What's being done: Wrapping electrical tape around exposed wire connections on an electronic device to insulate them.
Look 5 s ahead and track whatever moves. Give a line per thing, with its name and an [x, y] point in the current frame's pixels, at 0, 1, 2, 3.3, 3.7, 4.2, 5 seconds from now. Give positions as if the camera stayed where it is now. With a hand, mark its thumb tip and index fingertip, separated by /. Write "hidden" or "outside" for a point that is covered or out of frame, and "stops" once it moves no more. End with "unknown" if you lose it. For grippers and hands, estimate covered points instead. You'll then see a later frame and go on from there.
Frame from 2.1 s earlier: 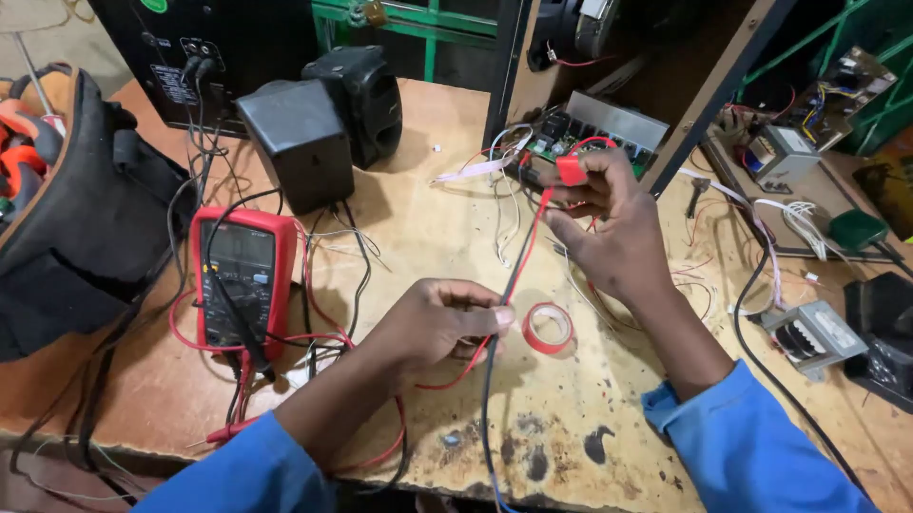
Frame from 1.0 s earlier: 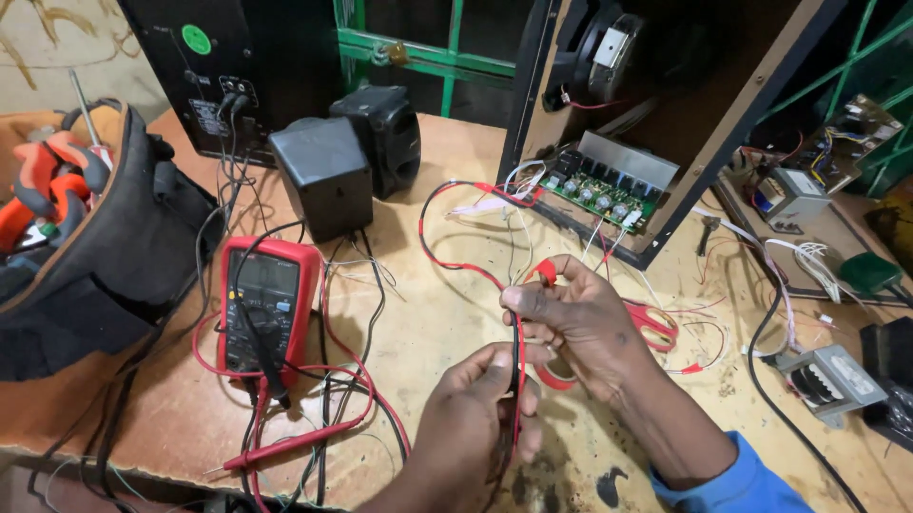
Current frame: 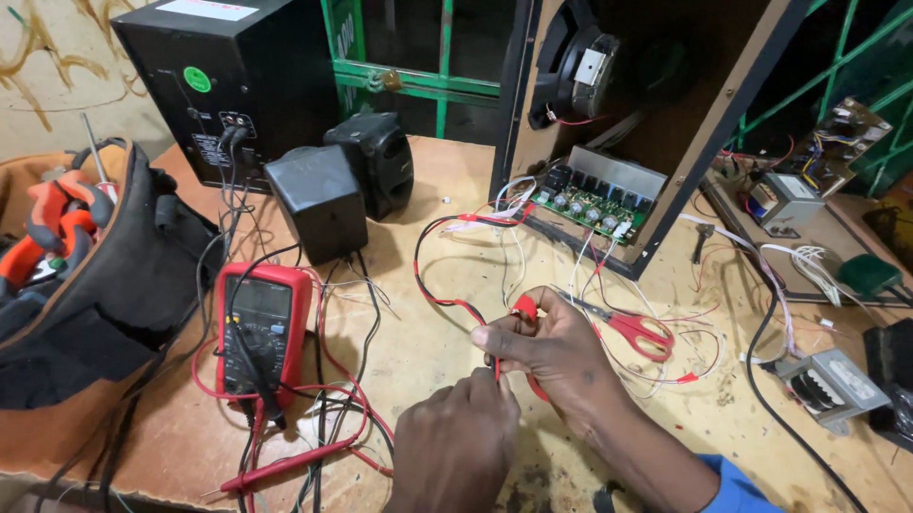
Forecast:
red and black wire bundle: [471, 309] [498, 285] [562, 247] [493, 281] [485, 296] [484, 297] [443, 307]
strip of red tape: [525, 308] [554, 288] [620, 252] [557, 292] [543, 297] [535, 293] [457, 384]
left hand: [496, 391]/[483, 412] [505, 437]/[514, 421] [504, 404]/[501, 389] [479, 435]/[459, 419] [505, 392]/[524, 395] [489, 408]/[496, 425] [451, 395]/[468, 399]
right hand: [478, 335]/[522, 313] [496, 315]/[548, 302] [559, 263]/[620, 265] [497, 316]/[548, 303] [485, 325]/[533, 312] [486, 325]/[537, 307] [457, 380]/[502, 396]

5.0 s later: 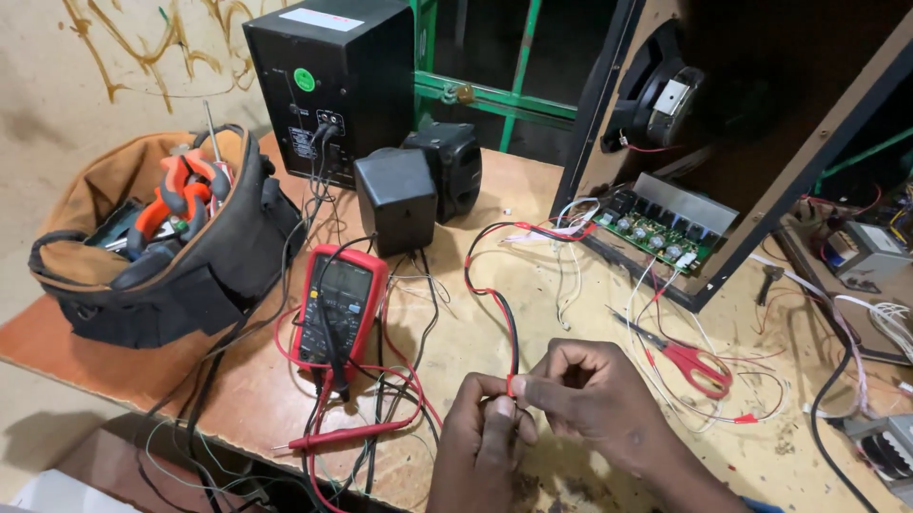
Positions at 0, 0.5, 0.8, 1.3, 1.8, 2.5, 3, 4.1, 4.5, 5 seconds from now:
red and black wire bundle: [505, 311] [507, 313] [511, 309] [524, 320] [544, 328] [532, 331] [527, 346] [520, 354] [506, 349] [513, 350]
strip of red tape: [512, 385] [515, 380] [542, 410] [514, 403] [510, 404] [497, 386] [513, 391] [517, 389] [522, 385] [526, 387]
left hand: [503, 396]/[518, 402] [512, 392]/[520, 405] [508, 386]/[518, 406] [508, 393]/[498, 419] [497, 381]/[490, 401] [492, 386]/[463, 364] [493, 398]/[472, 383] [487, 408]/[510, 382] [497, 419]/[520, 401] [488, 409]/[512, 396]
right hand: [513, 382]/[555, 403] [513, 378]/[559, 412] [524, 382]/[542, 420] [528, 397]/[510, 370] [521, 409]/[517, 386] [519, 409]/[521, 395] [520, 397]/[517, 391] [517, 399]/[513, 387] [515, 400]/[520, 355] [524, 385]/[529, 352]

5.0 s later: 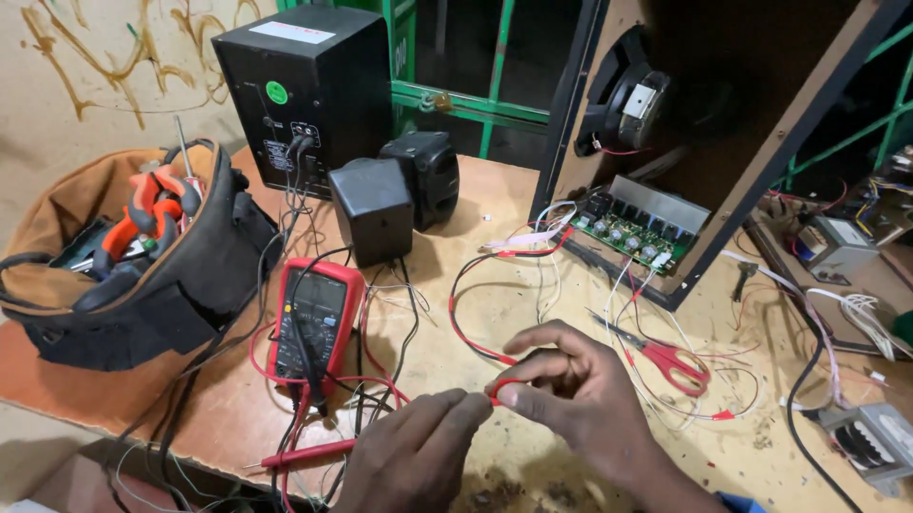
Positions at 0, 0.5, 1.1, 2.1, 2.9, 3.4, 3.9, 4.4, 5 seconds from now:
red and black wire bundle: [488, 353] [482, 360] [474, 350] [474, 356] [534, 357] [511, 387] [439, 356] [524, 405] [476, 348]
strip of red tape: [502, 390] [500, 393] [498, 396] [508, 412] hidden hidden hidden hidden hidden
left hand: [464, 414]/[488, 400] [491, 382]/[475, 392] [470, 406]/[473, 399] [478, 440]/[489, 410] [501, 336]/[502, 316] [564, 261]/[562, 291] [571, 326]/[582, 336] [584, 335]/[606, 340] [594, 332]/[608, 359]
right hand: [501, 389]/[506, 355] [503, 412]/[485, 388] [511, 377]/[493, 376] [495, 425]/[494, 393] [570, 302]/[568, 296] [535, 336]/[541, 337] [586, 294]/[593, 281] [620, 271]/[605, 291] [651, 260]/[643, 261]

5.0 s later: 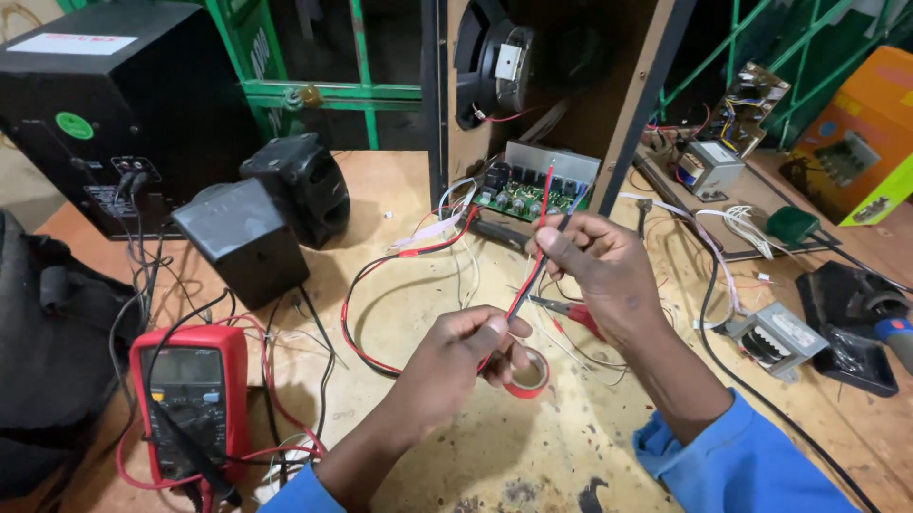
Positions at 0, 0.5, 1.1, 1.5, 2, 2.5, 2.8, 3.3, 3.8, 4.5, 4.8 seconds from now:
red and black wire bundle: [388, 370] [393, 361] [493, 323] [480, 357] [487, 297] [478, 284] [493, 290] [484, 303] [363, 350] [350, 365] [344, 356]
left hand: [504, 319]/[525, 340] [510, 324]/[515, 354] [481, 319]/[490, 345] [501, 315]/[528, 334] [470, 304]/[483, 322] [464, 292]/[489, 305] [484, 300]/[483, 323] [474, 309]/[440, 339] [490, 311]/[493, 317] [474, 306]/[485, 336] [453, 296]/[471, 317]
right hand: [540, 232]/[536, 232] [556, 222]/[540, 242] [652, 184]/[624, 185] [618, 195]/[589, 200] [526, 247]/[514, 240] [547, 239]/[522, 248] [513, 263]/[494, 282] [539, 235]/[516, 282] [501, 270]/[493, 324] [501, 271]/[489, 299] [532, 396]/[522, 348]

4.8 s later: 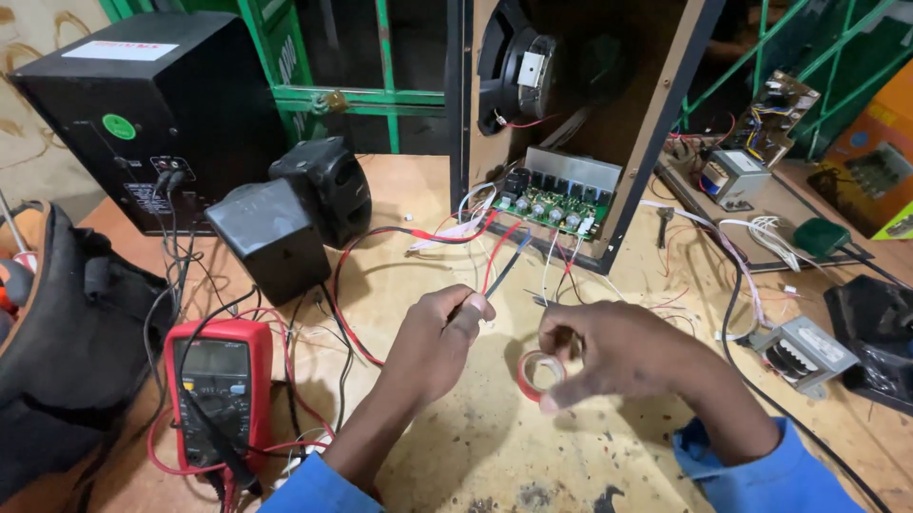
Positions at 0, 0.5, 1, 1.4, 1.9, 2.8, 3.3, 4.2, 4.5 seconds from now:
red and black wire bundle: [365, 353] [354, 343] [349, 321] [363, 331] [356, 330] [354, 336] [350, 330] [342, 319] [344, 320]
roll of red electrical tape: [541, 375] [501, 315] [508, 293] [517, 313] [502, 314] [473, 309] [485, 322] [459, 328] [463, 328]
left hand: [473, 298]/[490, 320] [510, 308]/[506, 309] [494, 311]/[485, 321] [515, 323]/[510, 363] [500, 326]/[489, 358] [478, 335]/[488, 312] [472, 315]/[475, 337] [471, 341]/[475, 327] [471, 339]/[475, 326]
right hand: [549, 400]/[541, 353] [510, 356]/[506, 288] [523, 309]/[504, 283] [549, 290]/[509, 330] [547, 302]/[520, 370] [496, 325]/[508, 306] [483, 339]/[503, 291] [493, 362]/[498, 339] [492, 359]/[501, 337]

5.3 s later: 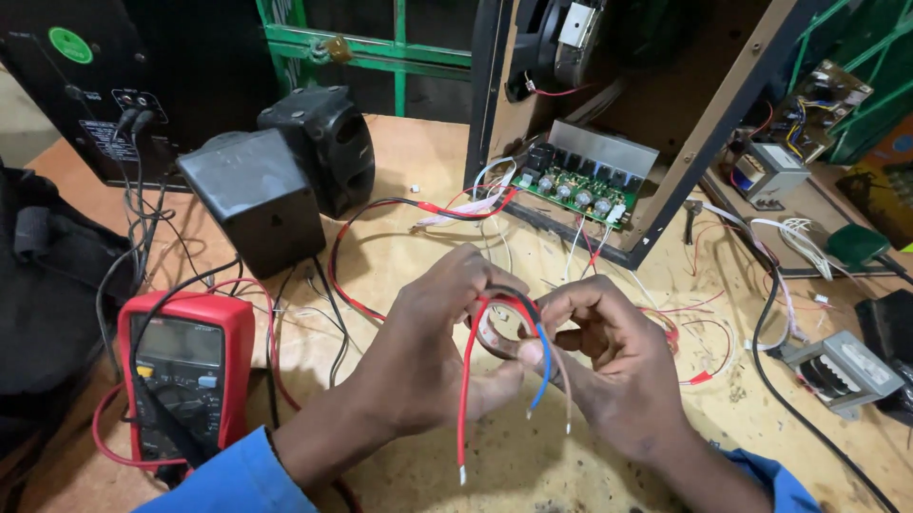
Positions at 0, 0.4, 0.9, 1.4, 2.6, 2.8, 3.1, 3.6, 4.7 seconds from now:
roll of red electrical tape: [505, 325] [500, 327] [503, 341] [501, 332] [494, 341] [491, 339] [502, 338] [483, 348] [499, 336]
left hand: [535, 351]/[526, 306] [515, 359]/[519, 308] [509, 382]/[529, 329] [509, 377]/[522, 324] [517, 353]/[495, 343] [525, 357]/[512, 347] [522, 340]/[479, 355] [500, 315]/[502, 318] [516, 314]/[533, 305]
right hand: [527, 350]/[546, 325] [546, 330]/[538, 314] [547, 355]/[552, 350] [540, 340]/[551, 303] [561, 329]/[535, 316] [543, 330]/[534, 324] [554, 310]/[556, 323] [629, 268]/[622, 253] [698, 337]/[665, 309]

